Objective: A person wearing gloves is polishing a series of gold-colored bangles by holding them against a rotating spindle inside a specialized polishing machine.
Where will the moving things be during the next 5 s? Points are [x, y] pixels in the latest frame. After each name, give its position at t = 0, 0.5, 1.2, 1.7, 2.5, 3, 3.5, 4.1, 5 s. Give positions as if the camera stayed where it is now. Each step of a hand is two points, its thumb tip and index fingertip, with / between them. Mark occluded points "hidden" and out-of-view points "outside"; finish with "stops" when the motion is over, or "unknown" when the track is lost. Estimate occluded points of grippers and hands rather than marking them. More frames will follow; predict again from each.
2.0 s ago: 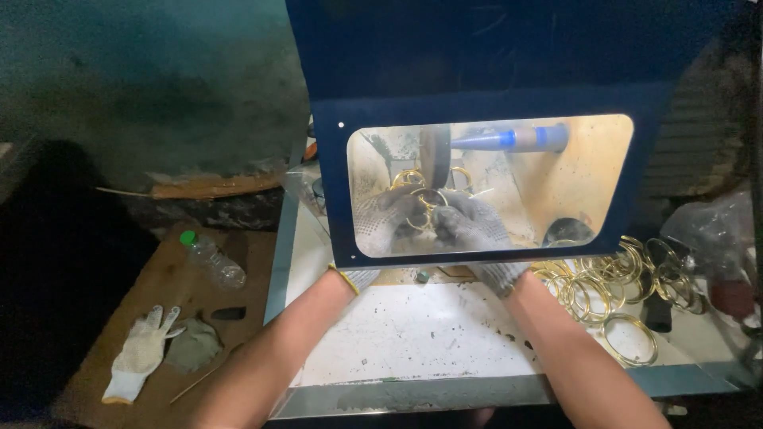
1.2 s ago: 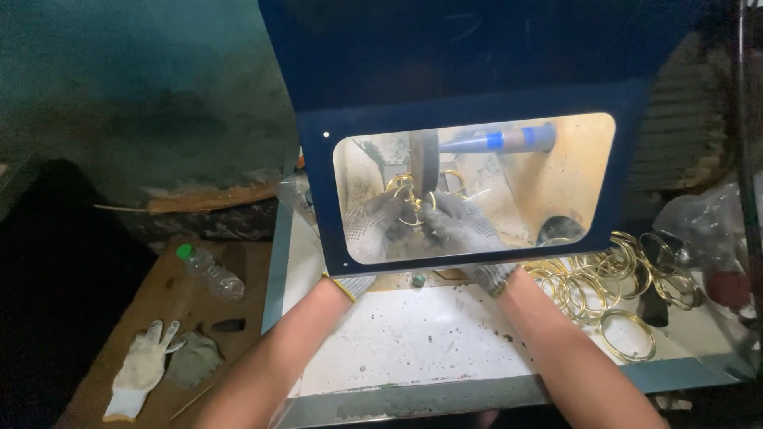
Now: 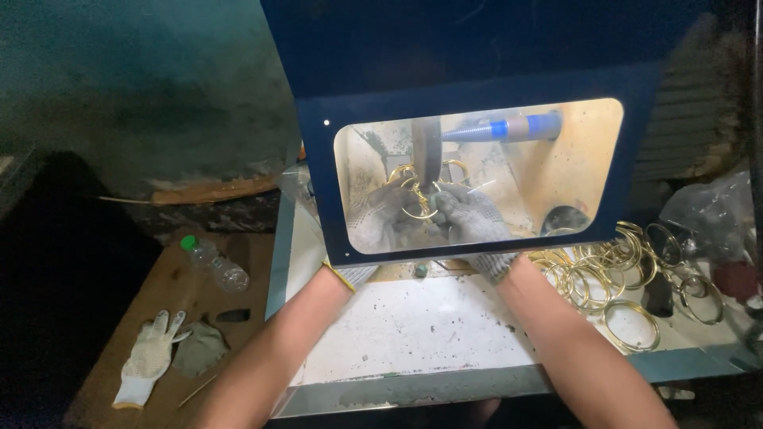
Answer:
left hand: [421, 185]/[413, 180] [406, 183]/[408, 179] [418, 200]/[423, 191] [418, 215]/[421, 210] [408, 219]/[410, 217] [409, 187]/[416, 177] [395, 194]/[404, 177] [412, 186]/[413, 173] [406, 188]/[407, 180]
right hand: [433, 195]/[430, 187] [415, 193]/[415, 196] [402, 211]/[407, 209] [411, 201]/[417, 220] [412, 195]/[423, 224] [414, 207]/[416, 219] [429, 197]/[424, 197] [436, 198]/[436, 186] [425, 196]/[427, 190]

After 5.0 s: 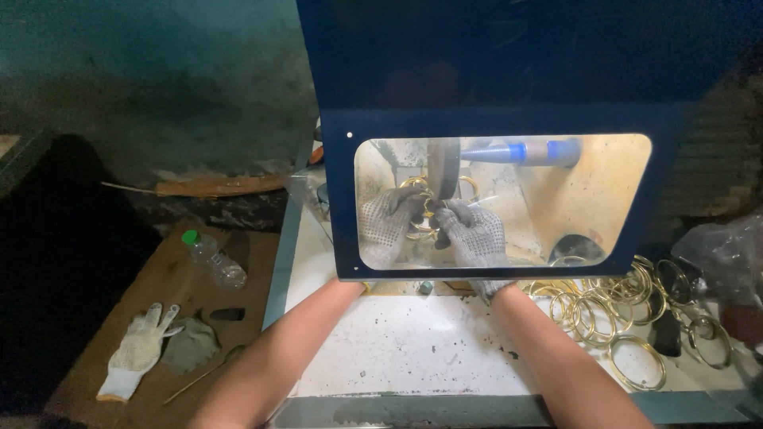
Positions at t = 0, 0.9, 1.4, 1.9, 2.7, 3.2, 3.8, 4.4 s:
left hand: [415, 200]/[416, 192] [415, 188]/[419, 185] [414, 204]/[419, 205] [415, 192]/[422, 196] [419, 203]/[424, 214] [420, 201]/[426, 206] [420, 199]/[425, 200] [417, 202]/[421, 202]
right hand: [435, 210]/[437, 204] [408, 229]/[411, 225] [414, 234]/[415, 220] [413, 223]/[417, 218] [418, 219]/[424, 233] [416, 220]/[421, 232] [417, 218]/[423, 222] [415, 223]/[422, 216]

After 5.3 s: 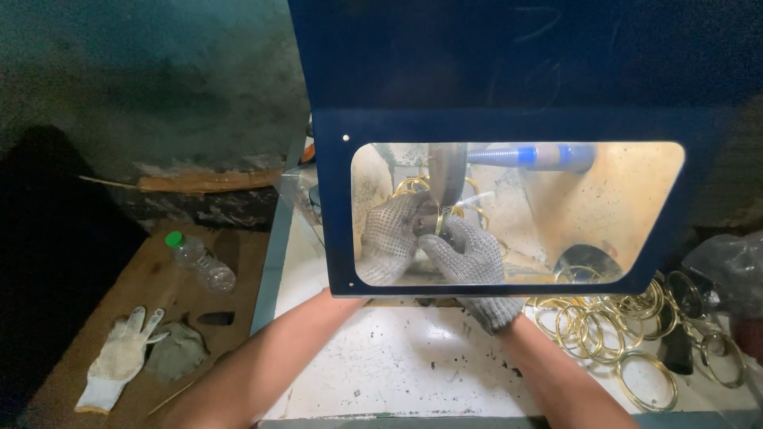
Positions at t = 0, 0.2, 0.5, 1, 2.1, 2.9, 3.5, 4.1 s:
left hand: [411, 208]/[415, 204] [410, 208]/[415, 203] [406, 211]/[413, 205] [402, 211]/[410, 204] [410, 212]/[414, 200] [408, 214]/[412, 205] [426, 224]/[427, 226] [420, 217]/[425, 217]

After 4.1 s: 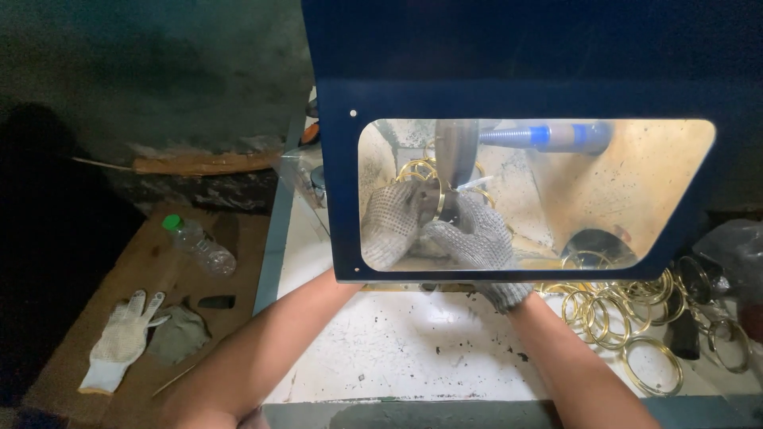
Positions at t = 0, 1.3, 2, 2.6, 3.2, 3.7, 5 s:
left hand: [423, 199]/[428, 200] [406, 200]/[421, 194] [396, 202]/[416, 195] [412, 198]/[424, 194] [422, 199]/[428, 198] [427, 199]/[430, 200] [418, 199]/[420, 202]

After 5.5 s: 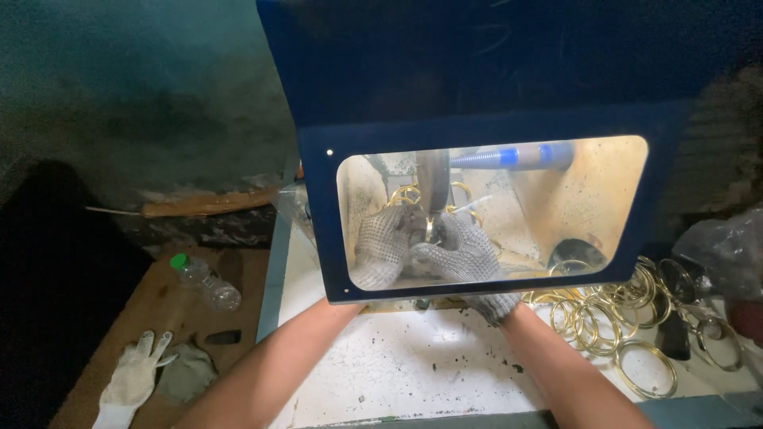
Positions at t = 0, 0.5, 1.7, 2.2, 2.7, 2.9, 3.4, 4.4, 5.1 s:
gold bangle: [430, 226] [417, 218] [408, 201] [409, 201] [409, 201] [408, 199] [410, 198] [409, 199] [422, 217]
green polishing compound lump: [422, 304] [422, 304] hidden [435, 234] [432, 217] [430, 215] [430, 216] hidden [414, 318]
left hand: [411, 212]/[408, 217] [412, 207]/[416, 196] [422, 211]/[405, 181] [425, 209]/[408, 180] [415, 207]/[405, 181] [409, 208]/[402, 183] [425, 202]/[406, 176] [392, 204]/[399, 189] [414, 215]/[421, 199]
right hand: [400, 236]/[417, 228] [417, 226]/[425, 216] [414, 325]/[412, 304] [414, 235]/[431, 215] [412, 213]/[428, 209] [412, 207]/[428, 203] [401, 199]/[426, 190] [419, 310]/[406, 286] [427, 242]/[431, 230]

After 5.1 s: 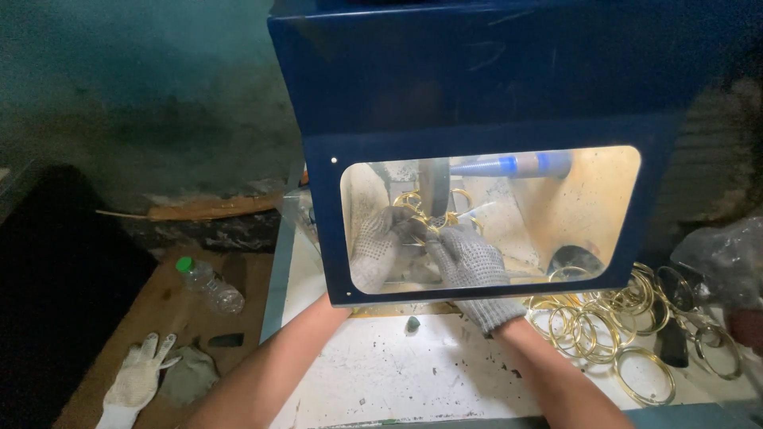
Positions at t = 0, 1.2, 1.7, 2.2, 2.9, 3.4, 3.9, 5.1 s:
left hand: [416, 221]/[423, 205] [418, 220]/[423, 200] [407, 214]/[417, 196] [419, 212]/[423, 196] [419, 210]/[423, 197] [402, 222]/[404, 226] [393, 214]/[418, 201] [431, 210]/[421, 179]
right hand: [429, 248]/[433, 236] [437, 224]/[444, 221] [428, 227]/[432, 222] [427, 227]/[428, 222] [432, 231]/[437, 225] [429, 223]/[433, 222] [431, 225]/[438, 223] [437, 224]/[445, 219]

